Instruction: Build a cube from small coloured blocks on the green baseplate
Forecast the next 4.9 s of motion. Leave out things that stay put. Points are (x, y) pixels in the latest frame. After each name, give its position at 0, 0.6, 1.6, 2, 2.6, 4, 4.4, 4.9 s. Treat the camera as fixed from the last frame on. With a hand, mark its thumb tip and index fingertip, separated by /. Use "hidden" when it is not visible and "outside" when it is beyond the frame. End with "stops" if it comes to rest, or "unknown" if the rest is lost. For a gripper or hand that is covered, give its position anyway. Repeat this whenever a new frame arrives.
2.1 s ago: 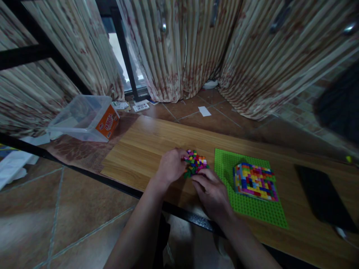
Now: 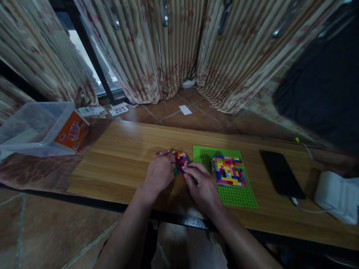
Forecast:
small blue block: (183, 172) (203, 168) (230, 167) (231, 168) (225, 168) hidden hidden hidden
small blue block: hidden hidden hidden hidden hidden (200, 168) (222, 172) (237, 169)
left hand: (172, 163)/(175, 165) (203, 170)/(202, 172) (216, 171)/(218, 172) (217, 174)/(219, 174) (196, 160)/(199, 160) (199, 170)/(203, 169) (218, 175)/(221, 173) (213, 169)/(217, 169)
right hand: (188, 174)/(181, 171) (207, 172)/(201, 169) (232, 168)/(233, 165) (233, 168)/(234, 166) (250, 162)/(251, 160) (211, 176)/(209, 170) (226, 174)/(224, 173) (239, 170)/(240, 167)

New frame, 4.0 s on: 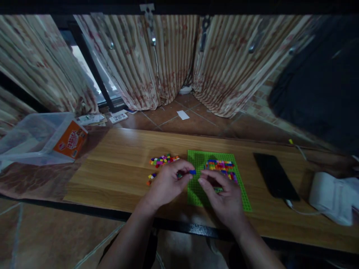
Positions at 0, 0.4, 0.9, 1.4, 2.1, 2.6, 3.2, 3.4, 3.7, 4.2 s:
small blue block: (192, 173) (213, 177) (229, 173) (229, 174) (230, 173) hidden hidden hidden hidden hidden
left hand: (191, 175)/(195, 174) (209, 180)/(212, 177) (205, 174)/(209, 173) (206, 176)/(210, 176) (202, 175)/(206, 174) (169, 158)/(174, 157) (150, 166)/(157, 159) (154, 169)/(161, 164) (155, 172)/(162, 169) (161, 173)/(164, 173)
right hand: (202, 180)/(201, 174) (217, 178)/(215, 177) (231, 173)/(232, 171) (230, 172)/(232, 169) (234, 170)/(237, 169) (218, 181)/(217, 179) (182, 177)/(180, 170) (178, 173)/(176, 170) (177, 175)/(175, 174) (176, 174)/(174, 175)

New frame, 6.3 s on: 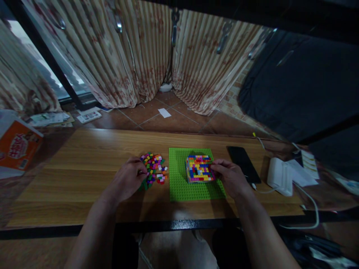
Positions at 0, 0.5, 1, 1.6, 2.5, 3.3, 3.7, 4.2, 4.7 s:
left hand: (146, 173)/(147, 178) (143, 170)/(145, 175) (142, 177)/(147, 175) (150, 166)/(152, 169) (193, 169)/(196, 171) (188, 168)/(191, 167) (190, 168)/(191, 167) (189, 167)/(190, 167) (143, 169)/(152, 166)
right hand: (210, 165)/(214, 166) (224, 157)/(225, 159) (218, 158)/(221, 159) (221, 156)/(222, 157) (212, 159)/(210, 160) (195, 165)/(199, 157) (194, 165)/(199, 157) (194, 166)/(198, 158) (206, 160)/(205, 158)

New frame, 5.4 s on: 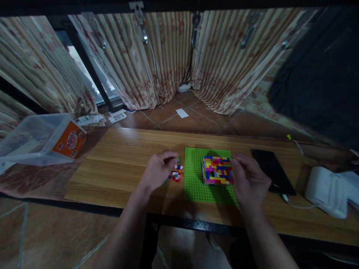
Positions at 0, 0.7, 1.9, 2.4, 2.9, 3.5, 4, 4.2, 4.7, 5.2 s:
small lime green block: (178, 159) (207, 169) (217, 167) (217, 167) hidden hidden hidden hidden hidden hidden
small white block: hidden hidden hidden hidden hidden hidden hidden (204, 177) (212, 176) hidden
left hand: (177, 160)/(181, 159) (206, 171)/(207, 169) (203, 170)/(206, 173) (195, 168)/(198, 170) unknown
right hand: (233, 162)/(230, 159) (210, 172)/(206, 169) (219, 168)/(219, 168) (217, 169)/(220, 168) (223, 165)/(225, 164) (225, 165)/(226, 164) (204, 181)/(203, 170) (203, 180)/(200, 174) (211, 180)/(211, 182) (211, 184)/(209, 181)

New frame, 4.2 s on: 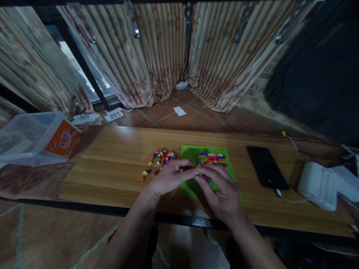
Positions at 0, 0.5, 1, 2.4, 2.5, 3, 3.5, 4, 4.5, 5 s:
pile of small coloured blocks: (161, 160) (161, 160) (161, 160) (161, 160) (161, 160) (161, 160) (161, 160) (159, 170) (166, 171) (169, 174)
small white block: (199, 174) (207, 173) hidden (216, 167) (216, 168) (216, 168) hidden hidden hidden hidden
left hand: (201, 172)/(198, 176) (210, 172)/(205, 179) (214, 173)/(207, 181) (200, 165)/(197, 173) (199, 166)/(196, 173) (189, 160)/(184, 167) (159, 147)/(164, 145) (160, 149)/(168, 148) (150, 143)/(163, 147) (151, 145)/(157, 151)
right hand: (198, 178)/(195, 171) (206, 177)/(205, 179) (206, 181)/(203, 178) (218, 166)/(219, 165) (218, 166)/(220, 164) (218, 166)/(220, 164) (182, 171)/(178, 162) (166, 159)/(165, 148) (171, 158)/(170, 153) (170, 163)/(168, 158)

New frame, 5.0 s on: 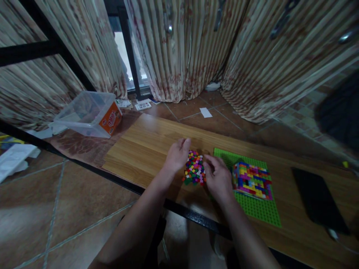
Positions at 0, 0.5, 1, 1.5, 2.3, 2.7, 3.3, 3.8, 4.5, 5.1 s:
small red block: hidden (198, 160) (264, 173) (264, 180) (269, 180) (264, 181) (266, 181) (266, 179) hidden hidden
small pink block: hidden hidden hidden (201, 152) (202, 149) (205, 151) (210, 153) (232, 163) (249, 176) (252, 177)
left hand: (189, 139)/(192, 146) (192, 156)/(200, 155) (194, 154)/(197, 157) (202, 152)/(202, 153) (202, 150)/(204, 151) (205, 151)/(206, 153) (209, 155)/(211, 157) (233, 166)/(232, 165) (254, 177)/(251, 175) (258, 178)/(253, 174)
right hand: (205, 162)/(202, 156) (201, 160)/(196, 160) (267, 177)/(262, 173) (270, 183)/(265, 182) (272, 182)/(269, 181) (268, 181)/(266, 181) (268, 180)/(267, 180) (271, 179)/(267, 177) (252, 182)/(248, 176) (253, 185)/(249, 179)

